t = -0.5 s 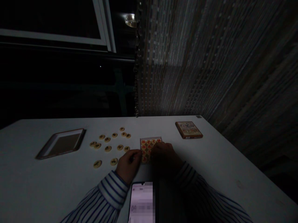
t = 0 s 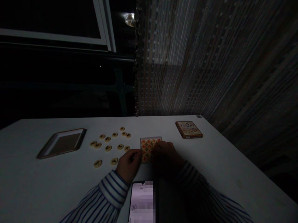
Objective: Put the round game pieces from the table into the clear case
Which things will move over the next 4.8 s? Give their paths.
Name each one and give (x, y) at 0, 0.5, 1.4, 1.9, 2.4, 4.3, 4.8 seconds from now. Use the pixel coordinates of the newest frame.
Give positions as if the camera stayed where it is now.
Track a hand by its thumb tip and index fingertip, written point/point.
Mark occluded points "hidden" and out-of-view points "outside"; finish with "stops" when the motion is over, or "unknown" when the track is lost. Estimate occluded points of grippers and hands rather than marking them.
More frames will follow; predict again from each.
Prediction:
right hand: (153, 159)/(153, 154) (159, 160)/(158, 153) (160, 159)/(160, 152) (165, 158)/(163, 153) (165, 156)/(163, 150) (162, 146)/(162, 148) (160, 144)/(158, 143)

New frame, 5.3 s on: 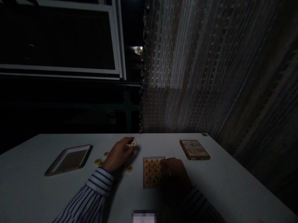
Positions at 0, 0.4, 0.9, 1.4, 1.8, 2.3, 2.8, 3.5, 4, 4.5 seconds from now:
round cream game piece: (134, 144) (139, 147) (144, 162) (143, 171) (144, 171) (146, 173) (146, 173) (147, 174) (149, 174) hidden
left hand: (133, 146)/(135, 138) (138, 150)/(140, 142) (144, 165)/(147, 158) (145, 174)/(146, 167) (146, 174)/(145, 168) (147, 173)/(146, 171) (145, 172)/(146, 171) (146, 172)/(146, 171) (149, 173)/(149, 169) (148, 173)/(149, 172)
right hand: (164, 166)/(161, 165) (165, 165)/(162, 165) (164, 166)/(161, 165) (161, 169)/(159, 168) (158, 171)/(157, 171) (157, 173)/(156, 173) (156, 174)/(157, 176) (155, 174)/(154, 175) (152, 178)/(152, 177) (152, 179)/(151, 175)

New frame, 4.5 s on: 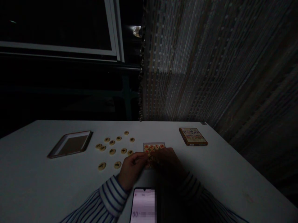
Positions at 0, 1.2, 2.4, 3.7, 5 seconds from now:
left hand: (149, 156)/(149, 156) (141, 155)/(143, 154) (142, 156)/(144, 155) (142, 157)/(144, 155) (144, 158)/(146, 153)
right hand: (152, 162)/(151, 158) (152, 163)/(149, 160) (151, 166)/(148, 166) (151, 163)/(151, 163) (168, 150)/(165, 150)

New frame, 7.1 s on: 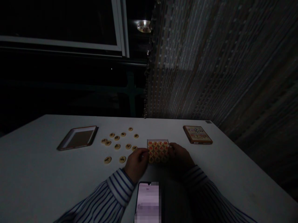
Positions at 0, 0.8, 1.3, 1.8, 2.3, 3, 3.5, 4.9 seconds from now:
left hand: (148, 154)/(149, 151) (147, 152)/(149, 152) (146, 152)/(148, 152) (126, 140)/(126, 139) (102, 139)/(102, 135) (104, 141)/(104, 135) (102, 140)/(104, 136) (104, 136)/(108, 135)
right hand: (170, 147)/(169, 145) (170, 147)/(170, 145) (170, 147)/(170, 145) (173, 143)/(171, 142) (145, 134)/(144, 133) (112, 137)/(112, 133) (111, 136)/(111, 133) (105, 141)/(104, 134)

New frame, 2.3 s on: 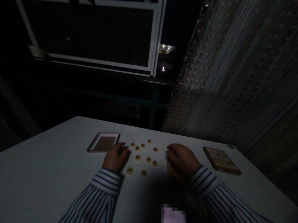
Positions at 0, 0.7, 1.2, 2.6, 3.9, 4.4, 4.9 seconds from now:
round cream game piece: (132, 145) hidden hidden (135, 147) (147, 159) (155, 162) (165, 161)
left hand: (127, 148)/(126, 144) (127, 149)/(127, 144) (126, 149)/(127, 144) (132, 146)/(133, 144) (150, 161)/(147, 157) (159, 162)/(157, 161) (169, 158)/(166, 157)
right hand: (169, 151)/(167, 148) (134, 147)/(133, 142) (133, 146)/(132, 143) (134, 151)/(132, 144) (166, 159)/(163, 152) (169, 157)/(166, 151) (173, 153)/(169, 148)

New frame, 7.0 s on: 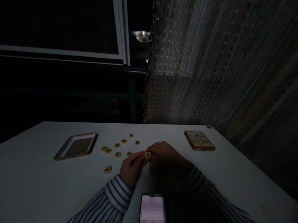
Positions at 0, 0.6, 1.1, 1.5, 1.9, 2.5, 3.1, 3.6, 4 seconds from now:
round cream game piece: (148, 155) (153, 153) (154, 157) (154, 158) stops
left hand: (145, 155)/(147, 153) (146, 159)/(149, 156) (150, 169)/(152, 157) (151, 171)/(154, 157) stops
right hand: (149, 158)/(147, 154) (155, 155)/(151, 151) (155, 161)/(155, 157) (156, 164)/(155, 157) (156, 162)/(155, 158) (156, 163)/(155, 160) (157, 163)/(155, 162) stops

